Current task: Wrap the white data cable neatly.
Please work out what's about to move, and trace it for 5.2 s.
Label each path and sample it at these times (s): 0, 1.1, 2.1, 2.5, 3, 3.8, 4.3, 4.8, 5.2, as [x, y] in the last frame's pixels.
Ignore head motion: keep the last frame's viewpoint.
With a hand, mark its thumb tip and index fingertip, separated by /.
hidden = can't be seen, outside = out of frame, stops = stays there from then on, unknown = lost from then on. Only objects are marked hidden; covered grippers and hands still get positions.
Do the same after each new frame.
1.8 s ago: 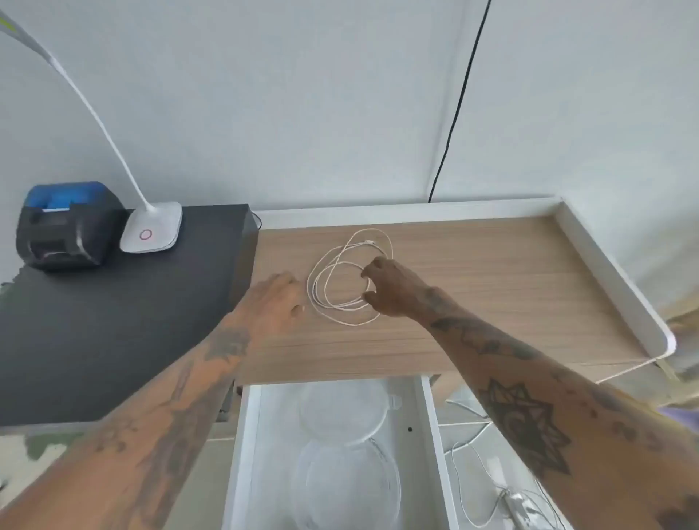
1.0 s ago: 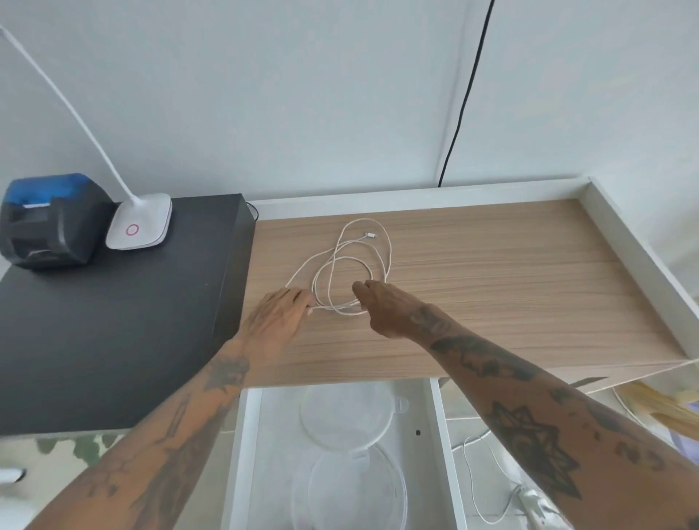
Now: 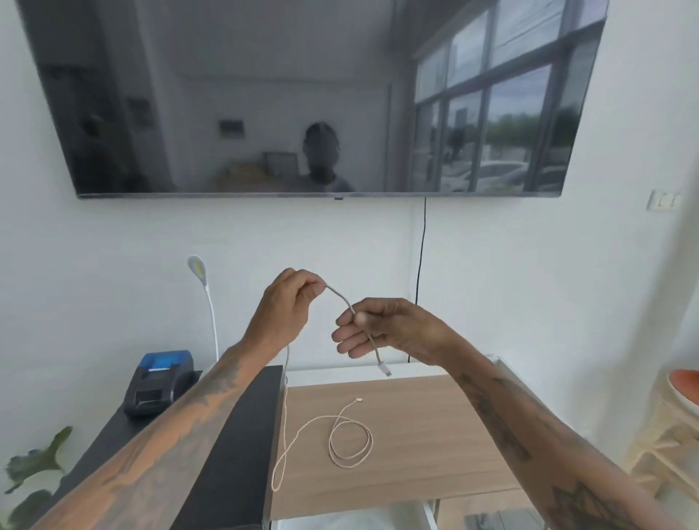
white data cable: [328, 421] [375, 434] [403, 354] [398, 347] [438, 350] [427, 378] [458, 304] [422, 317] [432, 356]
left hand: [316, 284]/[321, 289] [388, 312]/[395, 316] [360, 321]/[366, 329] [389, 351]/[389, 357] [374, 339]/[378, 346] [406, 348]/[389, 347] [429, 342]/[424, 340] [381, 344]/[392, 343] [339, 301]/[374, 295]
right hand: [354, 318]/[337, 323] [398, 273]/[378, 278] [425, 314]/[414, 337] [400, 311]/[385, 299] [440, 339]/[409, 343] [412, 356]/[406, 381] [475, 285]/[438, 266] [421, 328]/[417, 341] [457, 375]/[468, 390]

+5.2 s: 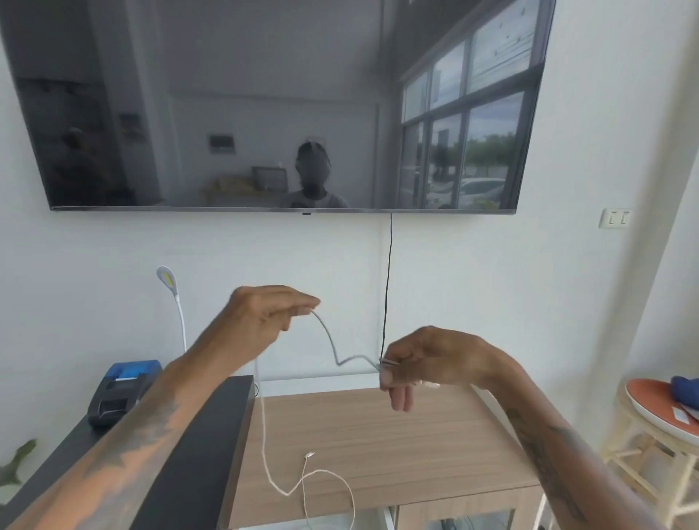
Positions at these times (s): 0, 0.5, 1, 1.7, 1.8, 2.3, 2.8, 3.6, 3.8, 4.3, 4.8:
white data cable: [360, 358] [402, 271] [361, 353] [364, 342] [360, 357] [388, 284] [374, 342] [378, 338] [391, 285] [364, 353] [367, 317]
left hand: [281, 308]/[312, 302] [352, 340]/[351, 359] [331, 302]/[327, 310] [344, 328]/[344, 331] [333, 309]/[329, 312] [361, 350]/[354, 362] [331, 314]/[329, 317] [340, 311]/[339, 314] [365, 341]/[365, 340] [333, 313]/[326, 319] [355, 350]/[352, 357]
right hand: [379, 374]/[389, 388] [411, 259]/[390, 242] [353, 330]/[349, 361] [358, 312]/[361, 348] [352, 318]/[355, 377] [393, 264]/[370, 276] [380, 296]/[347, 351] [395, 285]/[348, 340] [429, 250]/[363, 261] [372, 302]/[342, 368] [365, 287]/[355, 323]

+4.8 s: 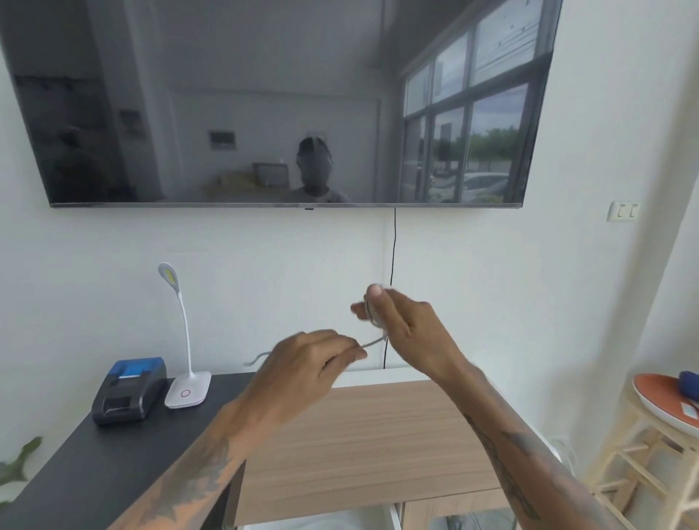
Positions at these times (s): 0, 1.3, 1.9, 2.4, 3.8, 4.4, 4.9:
white data cable: [374, 314] [354, 347] [326, 345] [316, 362] [305, 373] [324, 406] [309, 413]
left hand: [362, 348]/[359, 354] [351, 334]/[334, 339] [318, 304]/[313, 313] [315, 311]/[307, 326] [304, 370]/[319, 365] [322, 395]/[320, 379] [297, 393]/[303, 401]
right hand: [372, 283]/[361, 320] [337, 291]/[348, 364] [328, 306]/[318, 332] [328, 342]/[321, 338] [332, 347]/[307, 343] [334, 374]/[330, 384] [318, 418]/[323, 387]

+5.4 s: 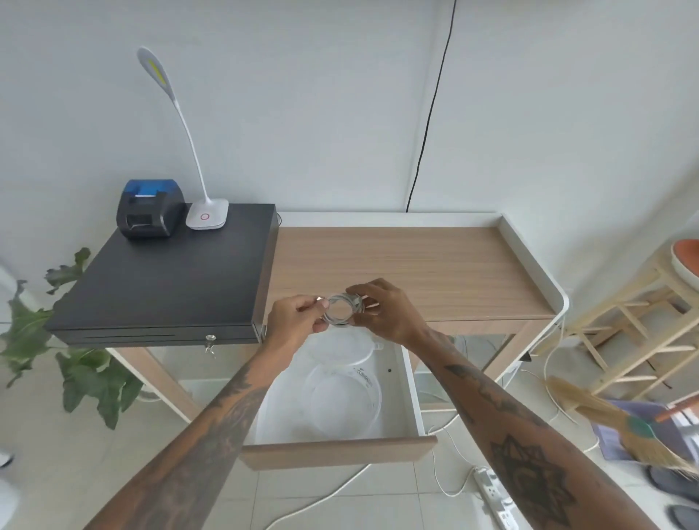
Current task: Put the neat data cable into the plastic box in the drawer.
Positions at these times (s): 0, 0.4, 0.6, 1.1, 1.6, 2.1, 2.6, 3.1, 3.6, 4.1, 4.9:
white data cable: [340, 309] [351, 364] [349, 388] [338, 373] [335, 358] [335, 358] [335, 358] [335, 358] [335, 358] [335, 372] [334, 373]
round clear plastic lid: [341, 346] [341, 346] [341, 346] [341, 346] [341, 346] [341, 363] [338, 381] [338, 381] [339, 382] [331, 389] [332, 372]
round clear plastic box: [341, 400] [341, 400] [341, 400] [341, 400] [341, 400] [341, 400] [341, 400] [341, 400] [341, 400] [333, 398] [334, 388]
left hand: [326, 304]/[327, 306] [337, 367]/[336, 368] [336, 394]/[337, 395] [326, 398]/[328, 399] [296, 349]/[298, 359] [310, 369]/[307, 358] [307, 387]/[301, 379] [311, 388]/[305, 352] [315, 389]/[307, 361] [306, 368]/[306, 366] [306, 363]/[295, 360]
right hand: [356, 323]/[352, 292] [362, 381]/[360, 361] [359, 409]/[357, 391] [348, 405]/[349, 383] [369, 340]/[387, 345] [371, 363]/[383, 358] [367, 392]/[380, 376] [369, 389]/[381, 380] [371, 388]/[378, 383] [367, 392]/[373, 388] [369, 369]/[368, 364]

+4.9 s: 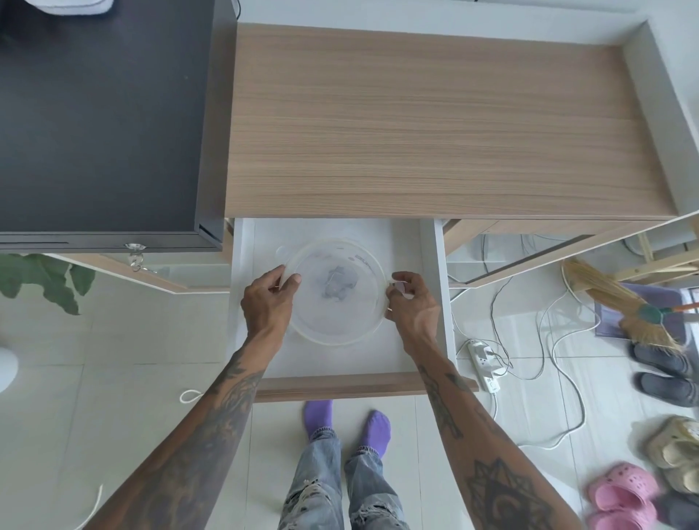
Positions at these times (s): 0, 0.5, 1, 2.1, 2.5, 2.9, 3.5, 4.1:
left hand: [299, 277]/[282, 267] [292, 282]/[276, 254] [292, 288]/[293, 266] [289, 321]/[281, 339] [289, 320]/[289, 333] [283, 313]/[285, 329] [281, 299]/[280, 290] [302, 310]/[274, 262]
right hand: [390, 288]/[389, 278] [389, 288]/[394, 277] [391, 288]/[388, 293] [355, 275]/[354, 236] [349, 266]/[353, 238] [355, 249]/[362, 256] [375, 264]/[370, 270] [360, 251]/[376, 268]

